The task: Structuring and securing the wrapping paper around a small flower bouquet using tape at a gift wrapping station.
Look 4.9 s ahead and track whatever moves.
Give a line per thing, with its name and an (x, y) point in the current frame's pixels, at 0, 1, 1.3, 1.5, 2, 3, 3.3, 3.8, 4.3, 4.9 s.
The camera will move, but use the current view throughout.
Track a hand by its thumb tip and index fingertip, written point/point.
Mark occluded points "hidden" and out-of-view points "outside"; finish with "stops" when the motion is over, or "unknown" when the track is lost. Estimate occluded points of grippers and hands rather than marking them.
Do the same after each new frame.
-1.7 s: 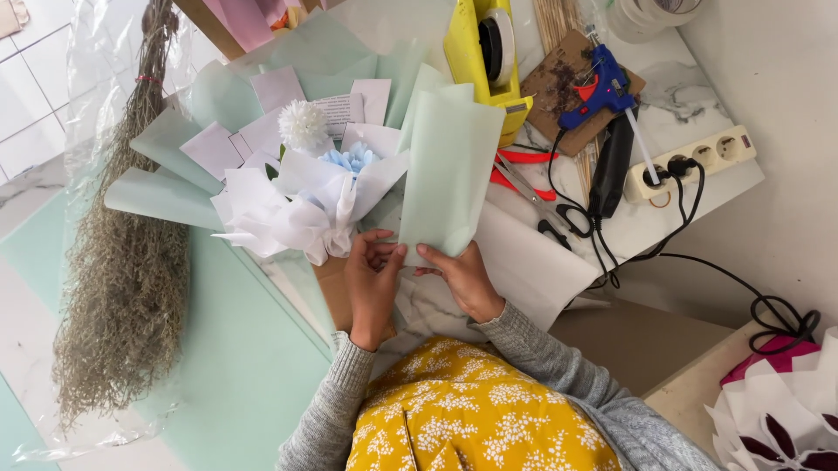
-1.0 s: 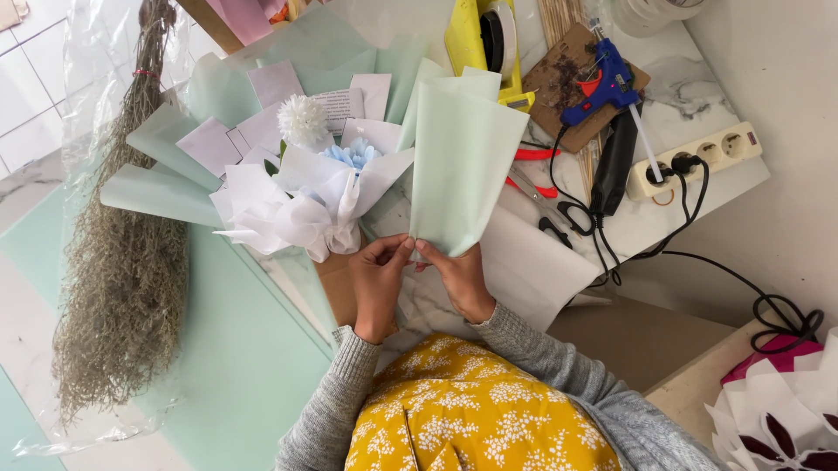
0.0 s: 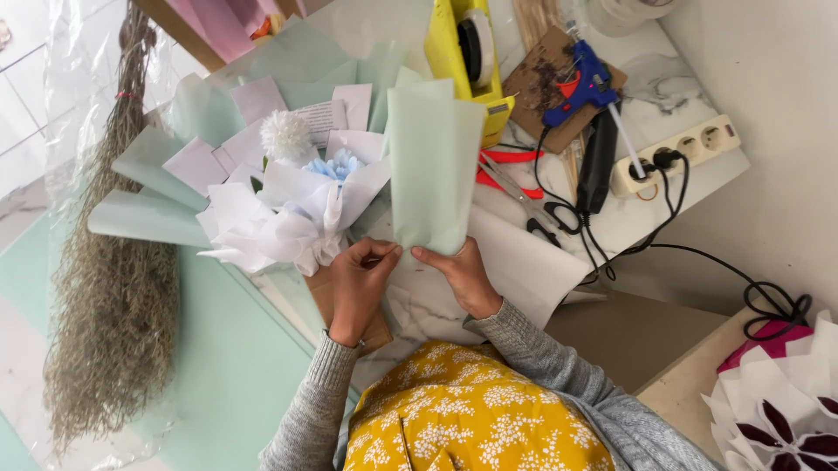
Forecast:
folded mint green wrapping paper: (433, 170) (430, 196) (431, 198) (432, 199) (431, 190) (447, 196) (453, 196) (491, 203) (499, 221) (500, 225)
left hand: (400, 248)/(396, 253) (387, 257)/(386, 258) (387, 259)/(389, 258) (389, 259)/(390, 260) (394, 259)/(391, 260) (401, 265)/(396, 253) (398, 265)/(396, 256) (398, 269)/(398, 263) (400, 269)/(392, 271) (407, 281)/(392, 282)
right hand: (408, 251)/(415, 236) (502, 137)/(501, 123) (496, 122)/(500, 122) (502, 132)/(503, 130) (401, 255)/(387, 248) (401, 252)/(385, 245) (404, 254)/(409, 202) (403, 258)/(400, 242) (397, 257)/(398, 258) (402, 258)/(411, 261)

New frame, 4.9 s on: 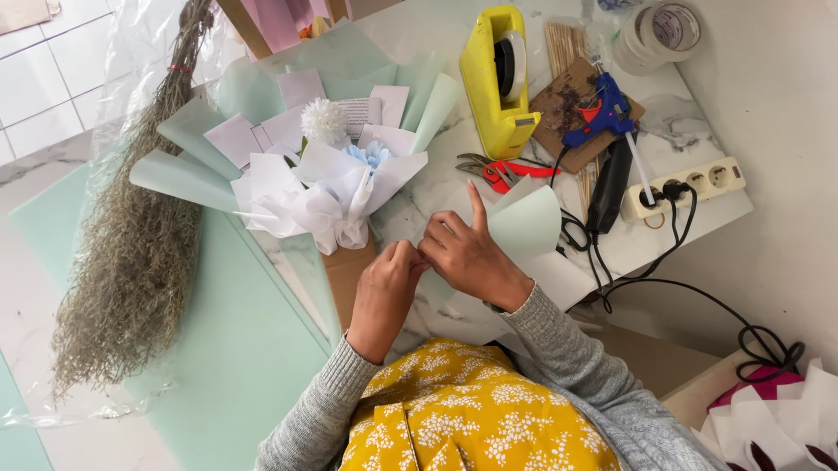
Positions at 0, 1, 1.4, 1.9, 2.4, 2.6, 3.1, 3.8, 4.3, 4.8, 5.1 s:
wrapped flower bouquet: (323, 170) (327, 159) (325, 157) (338, 151) (341, 158) (339, 158) (341, 166) (338, 172) (339, 167) stops
folded mint green wrapping paper: (519, 224) (421, 171) (418, 168) (434, 172) (442, 175) (437, 175) (442, 174) (449, 171) (444, 161) (435, 147) (433, 145)
left hand: (423, 269)/(409, 267) (361, 229)/(358, 227) (354, 223)/(351, 225) (366, 225)/(366, 228) (366, 228)/(368, 233) (363, 230)/(365, 235) (368, 231)/(370, 235) (373, 237)/(373, 240) (376, 230)/(368, 215) (373, 231)/(362, 215) (373, 231)/(358, 214)
right hand: (422, 244)/(430, 248) (393, 213)/(389, 210) (385, 204)/(380, 203) (396, 216)/(391, 220) (512, 175)/(528, 155) (547, 122)/(545, 117) (524, 150)/(522, 144) (526, 158)/(528, 151) (395, 233)/(373, 223) (391, 225)/(371, 218) (388, 224)/(368, 217)

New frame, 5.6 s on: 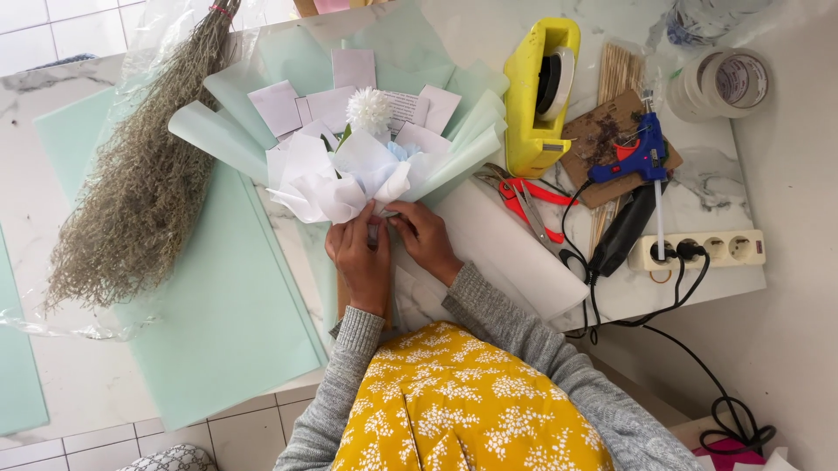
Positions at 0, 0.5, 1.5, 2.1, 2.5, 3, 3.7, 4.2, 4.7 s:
wrapped flower bouquet: (359, 152) (359, 153) (358, 153) (354, 151) (369, 139) (378, 135) (379, 130) stops
folded mint green wrapping paper: (461, 152) (468, 171) (461, 165) (460, 163) (442, 141) (430, 143) (414, 137) (424, 137) (392, 138)
left hand: (382, 223)/(371, 204) (382, 225)/(372, 209) (367, 222)/(358, 214) (391, 247)/(375, 218) (385, 252)/(352, 212) (391, 234)/(385, 214) (390, 206)/(381, 202) (411, 215)/(391, 193) (405, 215)/(387, 199)
right hand: (393, 219)/(385, 203) (395, 218)/(421, 214) (395, 244)/(394, 239) (408, 248)/(406, 224) (399, 246)/(414, 209) (404, 237)/(421, 201) (396, 198)/(402, 189) (404, 183)/(408, 185) (398, 187)/(416, 177)

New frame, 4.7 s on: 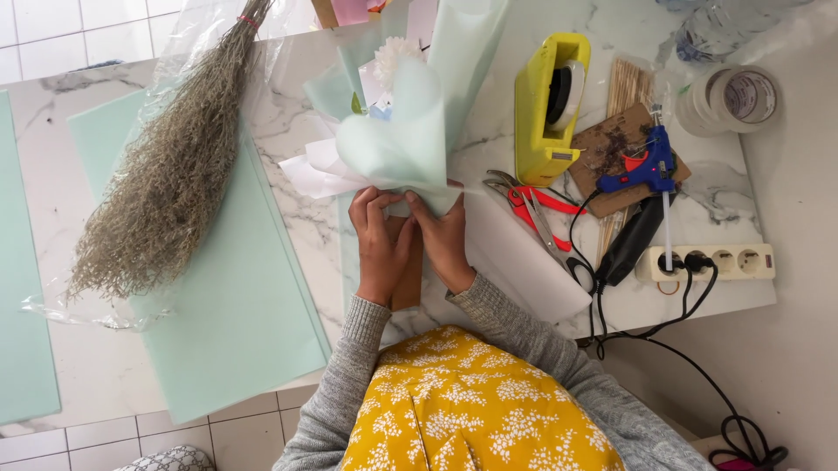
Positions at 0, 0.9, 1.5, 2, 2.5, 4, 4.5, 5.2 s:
folded mint green wrapping paper: (403, 141) (407, 137) (420, 133) (435, 126) (443, 124) (458, 131) (428, 127) (424, 140)
left hand: (413, 217)/(396, 201) (404, 204)/(402, 202) (401, 203)/(403, 197) (404, 204)/(411, 197) (401, 202)/(410, 191) (426, 206)/(418, 192) (428, 204)/(413, 189) (423, 215)/(411, 191)
right hand: (408, 188)/(425, 180) (412, 187)/(417, 181) (415, 190)/(409, 188) (417, 182)/(417, 178) (425, 175)/(415, 170) (434, 183)/(429, 178) (430, 187)/(419, 175) (546, 184)/(561, 170)

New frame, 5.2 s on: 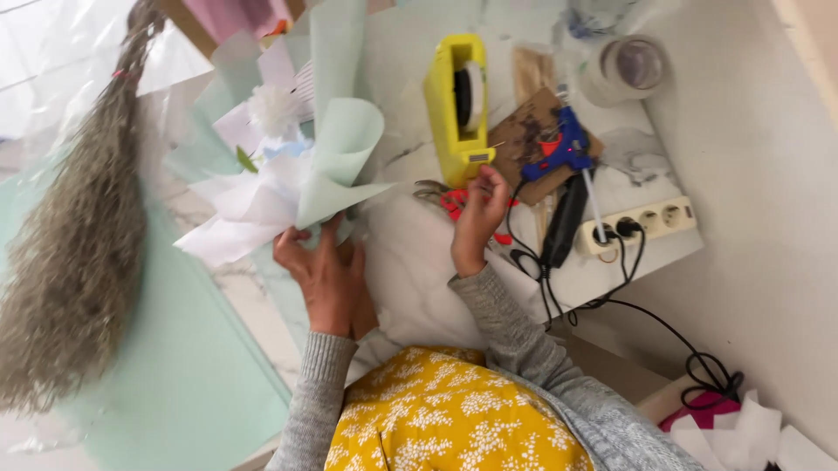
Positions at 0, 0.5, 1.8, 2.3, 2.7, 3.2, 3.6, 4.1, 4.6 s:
wrapped flower bouquet: (291, 173) (295, 165) (303, 164) (303, 162) (305, 164) (306, 165) (290, 161) stops
folded mint green wrapping paper: (339, 167) (345, 167) (378, 150) (383, 147) (385, 139) (385, 140) (364, 146) (356, 142) (340, 137)
left hand: (358, 243)/(339, 221) (351, 253)/(338, 227) (352, 263)/(345, 233) (352, 261)/(345, 232) (354, 261)/(346, 239) (349, 260)/(328, 227) (342, 260)/(336, 240) (342, 255)/(335, 232) (344, 252)/(331, 228)
right hand: (473, 184)/(484, 168) (478, 124)/(503, 108) (477, 179)/(480, 175) (420, 241)/(416, 229) (334, 229)/(330, 223) (325, 222)/(340, 218) (353, 228)/(353, 225) (340, 219)/(348, 209) (334, 214)/(337, 205)

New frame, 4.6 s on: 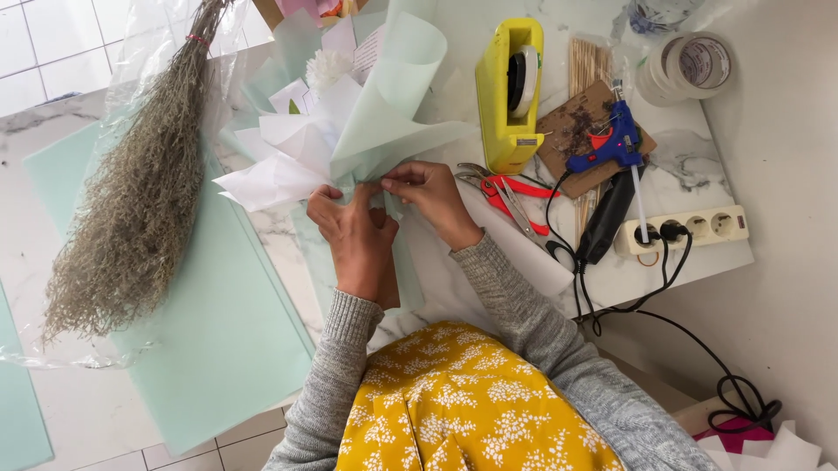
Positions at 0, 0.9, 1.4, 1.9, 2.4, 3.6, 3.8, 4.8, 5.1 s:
wrapped flower bouquet: (343, 122) (340, 122) (329, 122) (332, 121) (324, 119) (311, 119) (313, 119) (356, 125) (364, 133)
folded mint green wrapping paper: (393, 109) (380, 104) (349, 105) (350, 105) (339, 106) (309, 108) (310, 108) (419, 95) (456, 115)
left hand: (383, 222)/(374, 196) (384, 219)/(375, 199) (383, 213)/(368, 199) (388, 211)/(371, 196) (388, 209)/(366, 193) (391, 205)/(363, 192) (393, 207)/(366, 195) (400, 215)/(386, 198) (369, 212)/(361, 198)
right hand: (379, 182)/(382, 175) (373, 179)/(373, 172) (374, 174)/(374, 167) (379, 171)/(371, 166) (383, 171)/(386, 169) (379, 165)/(381, 164) (380, 167)/(383, 168) (384, 185)/(411, 164) (381, 207)/(412, 183)

